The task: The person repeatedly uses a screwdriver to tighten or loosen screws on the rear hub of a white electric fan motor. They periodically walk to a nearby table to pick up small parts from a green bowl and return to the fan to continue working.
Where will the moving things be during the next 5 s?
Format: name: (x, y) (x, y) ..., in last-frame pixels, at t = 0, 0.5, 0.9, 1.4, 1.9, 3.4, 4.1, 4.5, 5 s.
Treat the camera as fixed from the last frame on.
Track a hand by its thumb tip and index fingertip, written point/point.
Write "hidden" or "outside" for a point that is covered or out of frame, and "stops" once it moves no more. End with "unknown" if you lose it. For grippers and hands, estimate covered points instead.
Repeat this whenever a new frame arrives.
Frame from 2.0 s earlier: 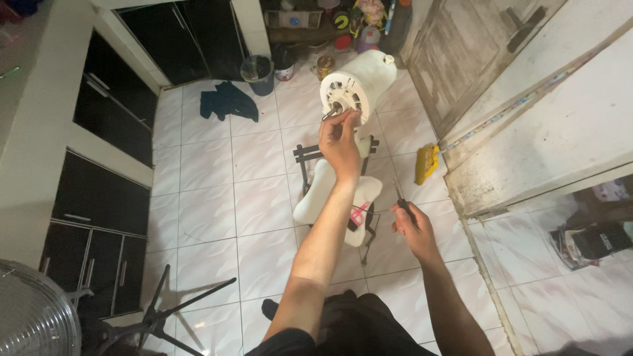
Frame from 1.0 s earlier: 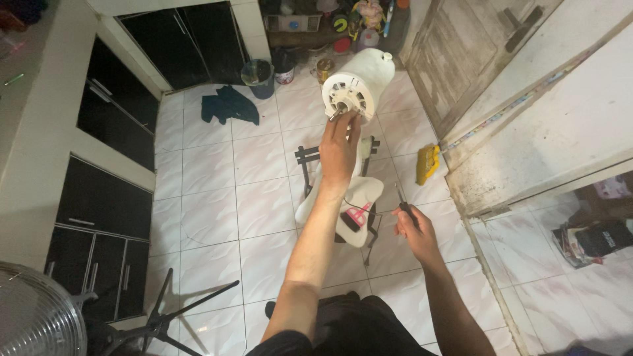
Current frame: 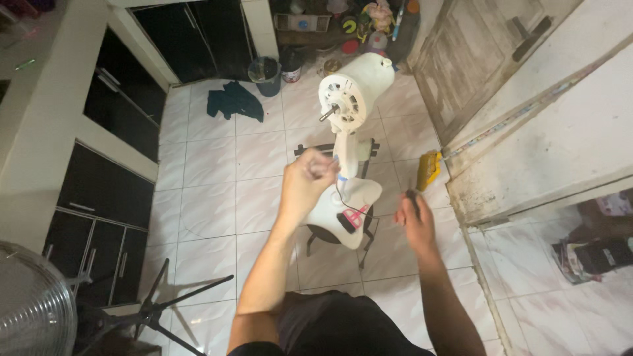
black-handled screwdriver: (410, 195) (422, 94) (412, 55) (391, 51) (390, 52) (392, 56) (423, 95) (404, 148) (386, 162)
left hand: (335, 168)/(331, 165) (325, 166)/(325, 160) (344, 134)/(344, 126) (346, 108)/(330, 106) (350, 109)/(342, 101) (351, 105)/(345, 103) (314, 145)/(312, 135) (306, 120)/(305, 100) (369, 85)/(382, 70)
right hand: (407, 199)/(400, 198) (414, 102)/(410, 102) (404, 63)/(396, 45) (381, 59)/(374, 47) (381, 61)/(375, 56) (381, 64)/(376, 54) (412, 96)/(423, 68) (403, 159)/(402, 161) (383, 172)/(387, 167)

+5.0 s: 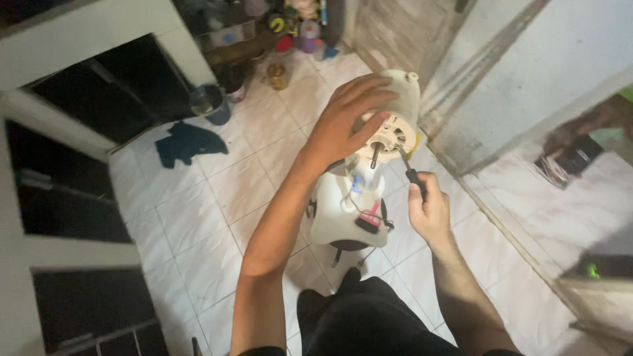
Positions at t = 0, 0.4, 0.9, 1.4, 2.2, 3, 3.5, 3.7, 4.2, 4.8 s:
black-handled screwdriver: (411, 174) (406, 181) (413, 185) (405, 180) (410, 169) (411, 173) (411, 171) (412, 163) (414, 163) (415, 157)
left hand: (385, 117)/(393, 97) (389, 113)/(399, 102) (390, 110)/(412, 97) (385, 115)/(406, 103) (388, 112)/(406, 98) (388, 111)/(406, 99) (389, 112)/(407, 99) (393, 113)/(409, 93) (373, 124)/(381, 59) (374, 123)/(385, 57)
right hand: (414, 185)/(414, 178) (405, 192)/(410, 187) (407, 196)/(414, 192) (399, 190)/(411, 184) (399, 186)/(413, 180) (411, 188)/(422, 186) (410, 190)/(420, 190) (412, 196)/(419, 178) (415, 186)/(426, 180) (420, 177)/(434, 163)

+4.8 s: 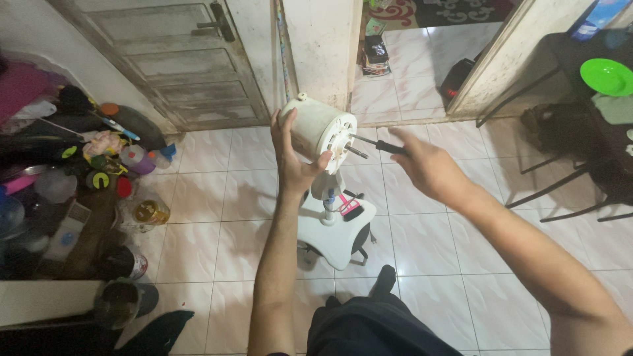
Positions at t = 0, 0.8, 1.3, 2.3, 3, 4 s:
black-handled screwdriver: (382, 145) (374, 161) (377, 154) (374, 154) (376, 150) (381, 147)
right hand: (401, 152)/(396, 137) (388, 175)/(388, 160) (401, 174)/(391, 153) (391, 174)/(388, 157) (386, 167)/(387, 148) (392, 164)/(388, 142)

